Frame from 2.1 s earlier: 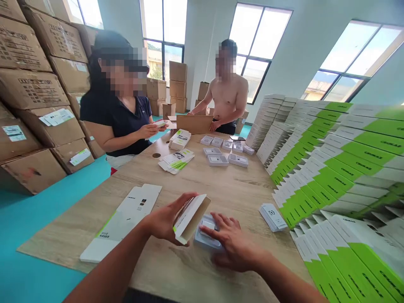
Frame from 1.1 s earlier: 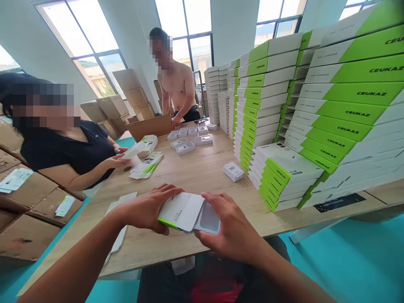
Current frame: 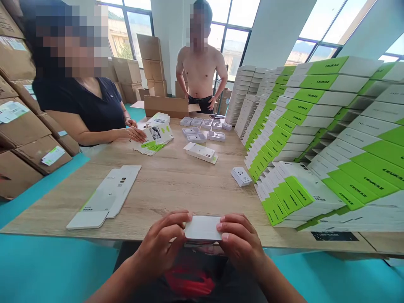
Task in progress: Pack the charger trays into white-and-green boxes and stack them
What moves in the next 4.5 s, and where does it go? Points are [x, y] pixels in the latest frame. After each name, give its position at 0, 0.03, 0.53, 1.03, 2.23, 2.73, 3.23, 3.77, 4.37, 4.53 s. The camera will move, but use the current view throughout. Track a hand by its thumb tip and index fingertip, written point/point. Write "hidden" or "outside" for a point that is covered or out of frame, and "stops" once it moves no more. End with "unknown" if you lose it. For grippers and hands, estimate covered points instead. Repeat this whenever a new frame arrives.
white-and-green box: [203, 230] [203, 230] [204, 229] [205, 231] [296, 169] stops
white-and-green box: [200, 152] [200, 152] [200, 152] [200, 152] [200, 152] [195, 145] [177, 188] [171, 172] [170, 170] [177, 171]
small printed paper card: [241, 175] [241, 175] [241, 175] [241, 175] [241, 175] [241, 175] [241, 175] [238, 174] [237, 166] [214, 181]
left hand: [181, 234]/[189, 236] [183, 236]/[190, 237] [192, 228]/[201, 223] [188, 238]/[198, 226] [205, 225]/[210, 225] [180, 187]/[183, 176] [182, 195]/[185, 164] [181, 181]/[177, 156] [179, 181]/[176, 156] [179, 187]/[180, 159]
right hand: [222, 239]/[217, 240] [220, 242]/[216, 241] [214, 230]/[213, 230] [217, 239]/[211, 230] [263, 198]/[265, 185] [198, 153]/[200, 146] [201, 170]/[198, 174] [238, 175]/[236, 175] [240, 162]/[237, 170] [214, 165]/[214, 173]

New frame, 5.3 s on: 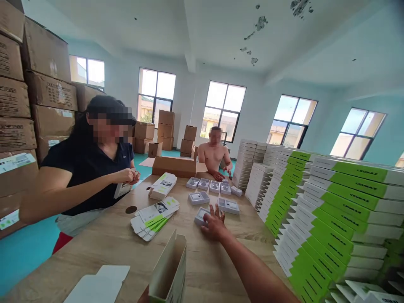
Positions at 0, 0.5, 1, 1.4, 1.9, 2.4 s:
plastic charger tray: [205, 219] outside hidden outside hidden hidden
right hand: [203, 232]/[203, 224] outside unknown

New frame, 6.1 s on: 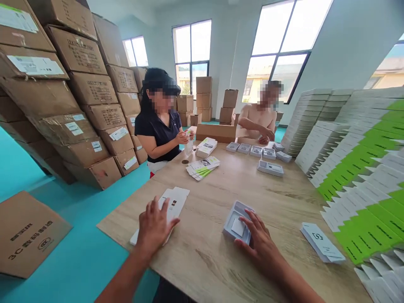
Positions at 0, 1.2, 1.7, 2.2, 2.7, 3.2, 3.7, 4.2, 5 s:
white-and-green box: [159, 215] [226, 238] [250, 273] [241, 246] [260, 260] [254, 266] outside [259, 276] [247, 301]
left hand: [179, 217]/[173, 204] [225, 267]/[228, 236] [241, 237]/[249, 248] [229, 220]/[239, 235] [236, 286]/[250, 220] [227, 272]/[274, 276] [239, 291]/[258, 283] [251, 289]/outside [234, 292]/[271, 301]
right hand: [237, 240]/[238, 221] [287, 260]/[253, 242] [280, 257]/[249, 258] [269, 260]/[249, 261] [312, 252]/[260, 236] [265, 267]/[260, 273] [260, 281]/outside [270, 281]/[281, 296] outside

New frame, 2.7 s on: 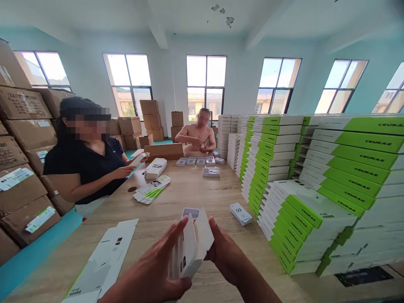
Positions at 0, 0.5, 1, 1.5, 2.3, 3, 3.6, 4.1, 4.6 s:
white-and-green box: [191, 245] [189, 252] [187, 284] [181, 253] [176, 276] [181, 275] [180, 273] [177, 277] [180, 269]
left hand: [178, 279]/[182, 218] [171, 273]/[196, 249] [174, 277]/[185, 260] [174, 264]/[198, 254] [171, 281]/[190, 265] [170, 291]/[178, 285] [171, 290]/[173, 282] [170, 293]/[172, 281] [167, 286]/[172, 270]
right hand: [210, 219]/[189, 226] [188, 245]/[190, 254] [186, 258]/[202, 274] [190, 252]/[195, 257] [189, 276]/[186, 281] [189, 266]/[198, 281] [191, 268]/[192, 269] [185, 283]/[186, 271] [194, 276]/[185, 263]

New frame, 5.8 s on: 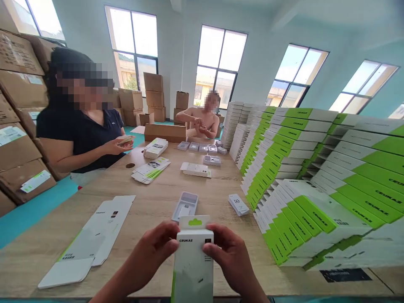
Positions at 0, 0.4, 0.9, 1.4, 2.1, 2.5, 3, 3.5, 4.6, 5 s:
white-and-green box: [193, 263] [177, 219] [172, 198] [173, 197] [176, 198] [184, 207] [185, 210] [195, 263] [202, 276] [201, 281]
plastic charger tray: [186, 208] [186, 208] [186, 208] [186, 208] [195, 243] [204, 216] [194, 216] [195, 242] hidden hidden
small printed paper card: [238, 203] [234, 199] [232, 196] hidden hidden hidden hidden hidden hidden hidden
left hand: [176, 242]/[182, 231] [180, 215]/[186, 208] [174, 201]/[170, 194] [169, 200]/[169, 192] [167, 202]/[171, 191] [167, 207]/[177, 198] [172, 209]/[178, 199] [179, 262]/[176, 233] [188, 276]/[195, 257] [181, 289]/[195, 272]
right hand: [204, 245]/[204, 230] [224, 202]/[226, 202] [232, 196]/[232, 203] [192, 196]/[187, 204] [210, 260]/[192, 225] [206, 229]/[212, 200] [193, 228]/[208, 193] [212, 261]/[211, 237] [210, 276]/[209, 267] [216, 296]/[211, 284]

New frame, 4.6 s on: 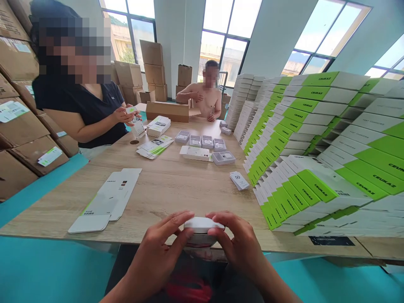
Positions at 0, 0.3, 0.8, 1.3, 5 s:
white-and-green box: [203, 230] [202, 233] [216, 237] [340, 164] [315, 168]
left hand: [191, 229]/[197, 216] [185, 238]/[197, 226] [201, 245]/[218, 235] [245, 228]/[254, 210] unknown
right hand: [210, 230]/[209, 224] [215, 244]/[210, 236] [228, 275]/[232, 229] [325, 177]/[341, 165] unknown

